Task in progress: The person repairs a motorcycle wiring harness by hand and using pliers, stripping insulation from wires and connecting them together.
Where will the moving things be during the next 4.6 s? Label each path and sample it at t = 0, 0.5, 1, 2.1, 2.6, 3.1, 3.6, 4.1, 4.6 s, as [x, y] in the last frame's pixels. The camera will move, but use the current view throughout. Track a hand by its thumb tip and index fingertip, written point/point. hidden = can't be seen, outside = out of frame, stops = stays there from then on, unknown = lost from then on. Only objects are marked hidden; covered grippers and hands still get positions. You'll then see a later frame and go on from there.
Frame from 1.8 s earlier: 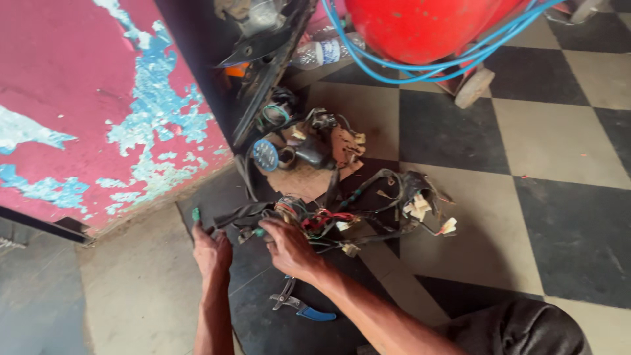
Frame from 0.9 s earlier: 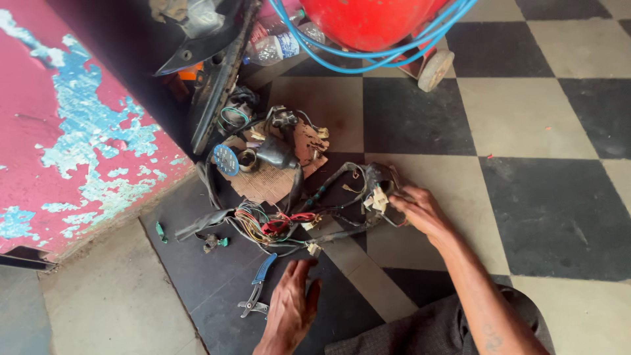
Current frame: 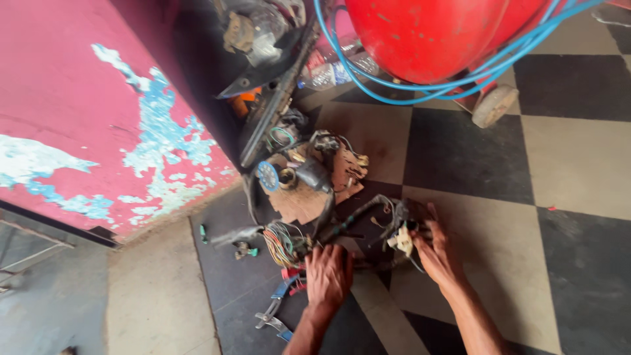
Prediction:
motorcycle wiring harness: [333, 247] [330, 244] [332, 239] [353, 238] [356, 233] [358, 236] [349, 240] [353, 240] [359, 241]
flat metal blade: [434, 222] [434, 225] hidden hidden hidden [434, 235] stops
left hand: [351, 255]/[341, 256] [325, 176]/[295, 185] [347, 218]/[330, 189] [378, 245]/[359, 215] [380, 228]/[361, 214] [360, 219]/[355, 207] [342, 210]/[337, 196] [350, 213]/[329, 206] [355, 218]/[358, 207]
right hand: [413, 235]/[424, 212] [424, 237]/[435, 220] [421, 221]/[436, 204] [406, 193]/[405, 188] [397, 197]/[387, 191] [385, 198]/[373, 185] [366, 211]/[368, 193] [362, 213]/[368, 190] [369, 211]/[370, 197]

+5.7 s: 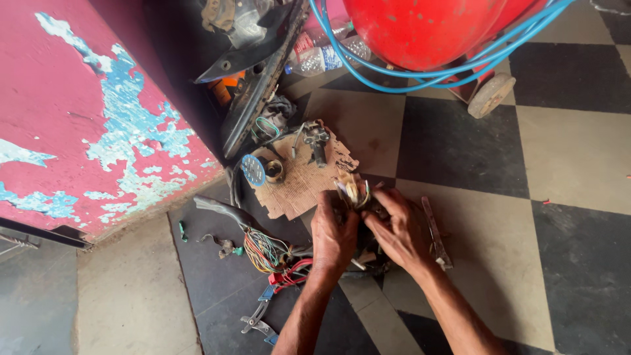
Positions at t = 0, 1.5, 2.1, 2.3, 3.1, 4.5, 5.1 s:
motorcycle wiring harness: [355, 237] [360, 247] [351, 252] [351, 252] stops
left hand: [353, 209]/[340, 199] [351, 208]/[350, 208] [342, 216]/[327, 195] [337, 215]/[329, 197] [345, 213]/[333, 197] [342, 226]/[344, 206] [344, 216]/[346, 209]
right hand: [366, 218]/[371, 195] [374, 230]/[377, 201] [359, 231]/[365, 213] [352, 233]/[358, 219] [360, 217]/[372, 203] [358, 224]/[370, 193] [362, 222]/[366, 212]

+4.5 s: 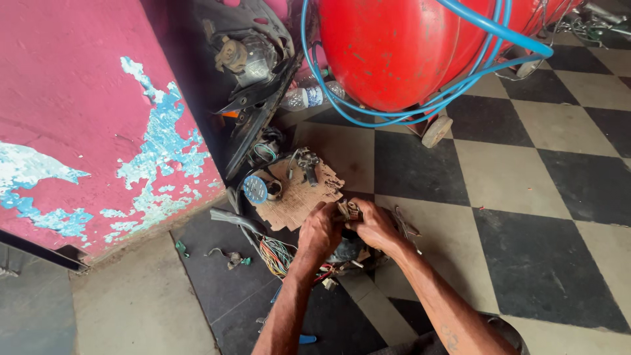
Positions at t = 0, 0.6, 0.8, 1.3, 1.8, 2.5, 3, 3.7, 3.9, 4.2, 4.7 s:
left hand: [338, 224]/[338, 208] [339, 216]/[338, 212] [335, 214]/[336, 209] [338, 218]/[340, 210] [333, 211]/[333, 214] [349, 216]/[346, 207] [337, 214]/[337, 209] [337, 221]/[332, 209] stops
right hand: [347, 224]/[353, 200] [352, 220]/[353, 213] [353, 223]/[355, 215] [347, 221]/[349, 211] [355, 212]/[352, 206] [351, 222]/[347, 210] stops

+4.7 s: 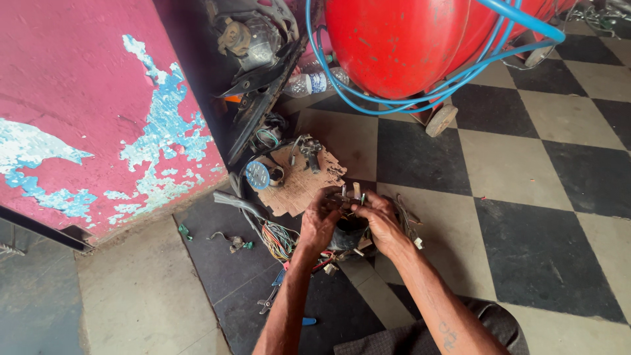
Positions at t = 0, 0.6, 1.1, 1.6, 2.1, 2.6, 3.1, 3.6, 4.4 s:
motorcycle wiring harness: [344, 234] [343, 235] [340, 232] [330, 230] [319, 228] [317, 226] [327, 227] [330, 230] [340, 230]
blue-handled pliers: [270, 299] [270, 299] [270, 299] [270, 299] [270, 299] [284, 290] [375, 178] [330, 198] [364, 199]
left hand: [337, 212]/[337, 190] [333, 207]/[333, 200] [327, 206]/[319, 208] [313, 208]/[306, 212] [290, 207]/[289, 215] [289, 201]/[289, 210] [307, 200]/[304, 205] [317, 203]/[315, 206] [338, 202]/[333, 205]
right hand: [353, 209]/[350, 200] [359, 209]/[356, 198] [383, 208]/[383, 199] [410, 231]/[419, 228] [343, 271]/[346, 268] [304, 314]/[298, 299] [377, 191]/[373, 194] [324, 199]/[345, 196] [362, 179]/[359, 179]

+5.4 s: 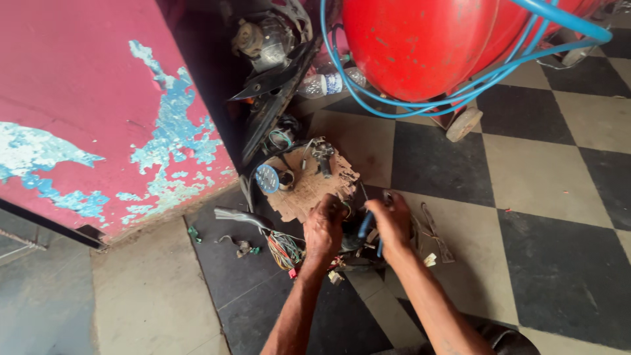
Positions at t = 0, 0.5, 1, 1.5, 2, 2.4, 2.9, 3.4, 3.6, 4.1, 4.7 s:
blue-handled pliers: [369, 219] [363, 200] [366, 203] [380, 217] [375, 229] [373, 236] [371, 236] [368, 239] stops
left hand: [345, 211]/[339, 209] [355, 217]/[352, 218] [349, 216]/[353, 210] [344, 214]/[344, 208] [351, 209]/[342, 203] [347, 211]/[343, 204] [342, 211]/[331, 194] [344, 215]/[328, 203] [341, 214]/[320, 207] [341, 216]/[343, 212] [346, 220]/[346, 213]
right hand: [369, 205]/[381, 195] [352, 193]/[378, 175] [350, 211]/[371, 197] [371, 236]/[373, 217] [362, 243]/[363, 217] [360, 248]/[362, 219] [361, 252]/[361, 222] [359, 253]/[362, 223] [359, 254]/[364, 223] [360, 256]/[360, 230] [359, 256]/[359, 229]

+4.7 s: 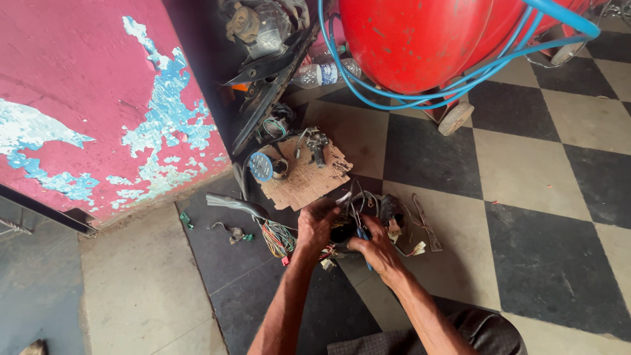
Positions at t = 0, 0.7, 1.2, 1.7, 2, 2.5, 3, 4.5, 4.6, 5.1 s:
blue-handled pliers: [360, 228] [359, 230] [367, 226] [371, 225] [357, 221] [354, 214] [370, 213] [375, 216] stops
left hand: [338, 209]/[338, 203] [331, 206]/[330, 206] [320, 195]/[320, 196] [329, 213]/[318, 197] [335, 219]/[325, 196] [337, 222]/[334, 203] [333, 221]/[338, 208] [333, 206]/[335, 211] [332, 206]/[333, 210] [334, 211]/[336, 211]
right hand: [351, 244]/[351, 218] [350, 246]/[353, 215] [355, 240]/[353, 218] [359, 237]/[362, 215] [358, 242]/[352, 212] [345, 224]/[356, 211] [359, 206]/[359, 208] [367, 212]/[361, 207] [366, 213]/[360, 208] [365, 216]/[357, 210]

